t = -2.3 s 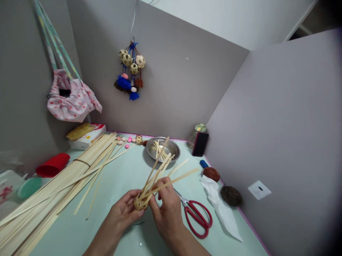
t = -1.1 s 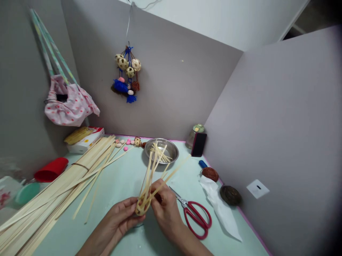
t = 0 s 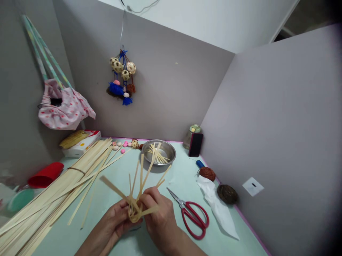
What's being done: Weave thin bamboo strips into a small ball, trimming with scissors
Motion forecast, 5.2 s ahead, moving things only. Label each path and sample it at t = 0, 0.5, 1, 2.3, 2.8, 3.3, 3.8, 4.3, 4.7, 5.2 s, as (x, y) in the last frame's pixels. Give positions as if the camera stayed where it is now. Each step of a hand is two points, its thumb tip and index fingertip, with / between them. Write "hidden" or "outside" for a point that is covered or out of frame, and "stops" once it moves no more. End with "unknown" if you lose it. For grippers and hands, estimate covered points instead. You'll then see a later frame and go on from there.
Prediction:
partly woven bamboo ball with loose strips: (135, 211) (136, 212) (136, 212) (142, 206) (140, 203) (138, 201) (139, 204) (137, 203) (129, 193) (134, 197)
left hand: (136, 206)/(139, 203) (137, 205)/(139, 203) (137, 206)/(139, 204) (137, 206)/(138, 198) (135, 204)/(136, 200) (140, 207)/(139, 198) (142, 209)/(141, 199) (143, 209)/(137, 195) (129, 195)/(129, 192) (134, 200)/(135, 192)
right hand: (142, 203)/(138, 206) (142, 203)/(140, 207) (143, 205)/(141, 208) (150, 198)/(143, 200) (146, 195)/(141, 202) (148, 197)/(142, 200) (148, 198)/(143, 205) (147, 198)/(142, 199) (150, 205)/(140, 195) (142, 197)/(140, 189)

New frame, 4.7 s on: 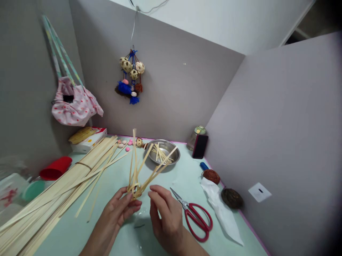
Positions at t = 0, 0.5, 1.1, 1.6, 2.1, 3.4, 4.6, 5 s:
partly woven bamboo ball with loose strips: (135, 191) (139, 195) (140, 199) (144, 199) (141, 202) stops
left hand: (134, 192)/(134, 190) (140, 198)/(140, 190) (141, 203)/(142, 197) (141, 201)/(139, 197) (137, 197)/(136, 204) (137, 197)/(138, 201) (137, 206)/(134, 198) (138, 205)/(136, 198)
right hand: (155, 203)/(147, 193) (147, 195)/(145, 188) stops

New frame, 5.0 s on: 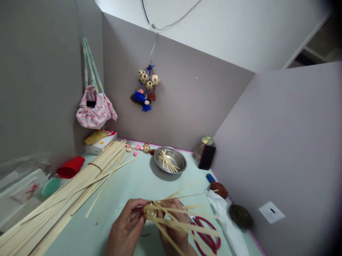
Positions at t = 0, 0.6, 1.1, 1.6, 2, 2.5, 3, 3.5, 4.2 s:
right hand: (160, 210)/(155, 208) (157, 203)/(155, 208) (156, 206)/(155, 207) (157, 205)/(155, 208) (159, 202)/(158, 211) (159, 202)/(157, 210) (155, 206)/(152, 210) (160, 205)/(156, 205) (156, 208)/(153, 206)

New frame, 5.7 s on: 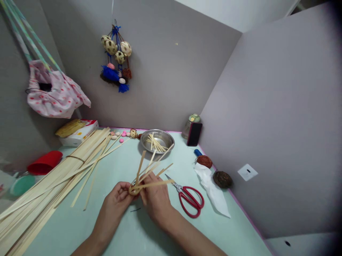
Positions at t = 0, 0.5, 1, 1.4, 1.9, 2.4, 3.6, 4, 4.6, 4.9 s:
partly woven bamboo ball with loose strips: (135, 188) (133, 186) (134, 186) (133, 188) (122, 180) (130, 192) (131, 189) (130, 189) (133, 192) (135, 191)
left hand: (138, 190)/(133, 190) (136, 189)/(130, 188) (138, 188)/(134, 183) (138, 190)/(134, 186) (125, 183)/(124, 177) (134, 191)/(136, 186) (128, 183)/(134, 179) (126, 184)/(129, 182) (138, 193)/(135, 180) (140, 192)/(139, 184)
right hand: (142, 187)/(138, 188) (142, 183)/(138, 186) (143, 183)/(138, 185) (142, 185)/(137, 189) (141, 213)/(126, 205) (137, 186)/(134, 182) (135, 191)/(139, 188) (132, 197)/(131, 186) (135, 187)/(135, 187) (139, 182)/(137, 184)

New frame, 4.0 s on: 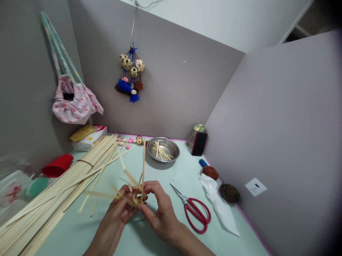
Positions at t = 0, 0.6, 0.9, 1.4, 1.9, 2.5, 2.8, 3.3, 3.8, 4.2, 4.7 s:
partly woven bamboo ball with loose strips: (139, 198) (142, 200) (144, 200) (142, 206) (143, 205) (145, 208) (144, 211) (145, 215) (146, 220) (145, 205) (146, 205)
red-handled scissors: (191, 208) (191, 208) (191, 208) (191, 208) (191, 208) (184, 204) (189, 210) (187, 213) (183, 220) (185, 209) (189, 206)
left hand: (135, 192)/(138, 190) (146, 202)/(143, 188) (148, 201)/(147, 193) (146, 201)/(142, 203) (145, 201)/(146, 193) (147, 205)/(151, 201) (149, 206)/(151, 207) (151, 213)/(151, 214) (156, 224)/(153, 220) (150, 208)/(150, 195) (150, 216)/(152, 195)
right hand: (141, 205)/(141, 194) (146, 196)/(144, 196) (149, 191)/(146, 193) (144, 199)/(145, 199) (160, 191)/(158, 196) (200, 217)/(185, 203) (193, 239)/(178, 198) (179, 218)/(173, 206) (174, 223)/(171, 224) (192, 210)/(185, 204) (151, 204)/(151, 208)

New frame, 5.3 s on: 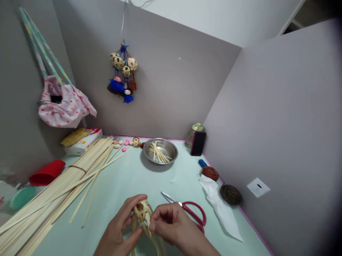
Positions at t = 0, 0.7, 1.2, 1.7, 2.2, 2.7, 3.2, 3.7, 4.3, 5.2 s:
partly woven bamboo ball with loose strips: (142, 211) (140, 209) (138, 206) (136, 204) (136, 205) (136, 206) (138, 208) (136, 206) (136, 207) (142, 219)
left hand: (144, 223)/(146, 198) (138, 218)/(141, 195) (134, 214)/(138, 192) (135, 212)/(139, 190) (134, 215)/(139, 191) (136, 217)/(140, 192) (137, 219)/(141, 191) (138, 208)/(140, 192) (140, 209)/(141, 195) (144, 215)/(148, 201)
right hand: (146, 228)/(151, 232) (145, 219)/(148, 224) (145, 218)/(144, 221) (137, 215)/(140, 219) (139, 217)/(141, 221) (138, 213)/(141, 217) (145, 220)/(145, 224) (142, 214)/(142, 219) (141, 212)/(142, 218) (143, 199)/(144, 203)

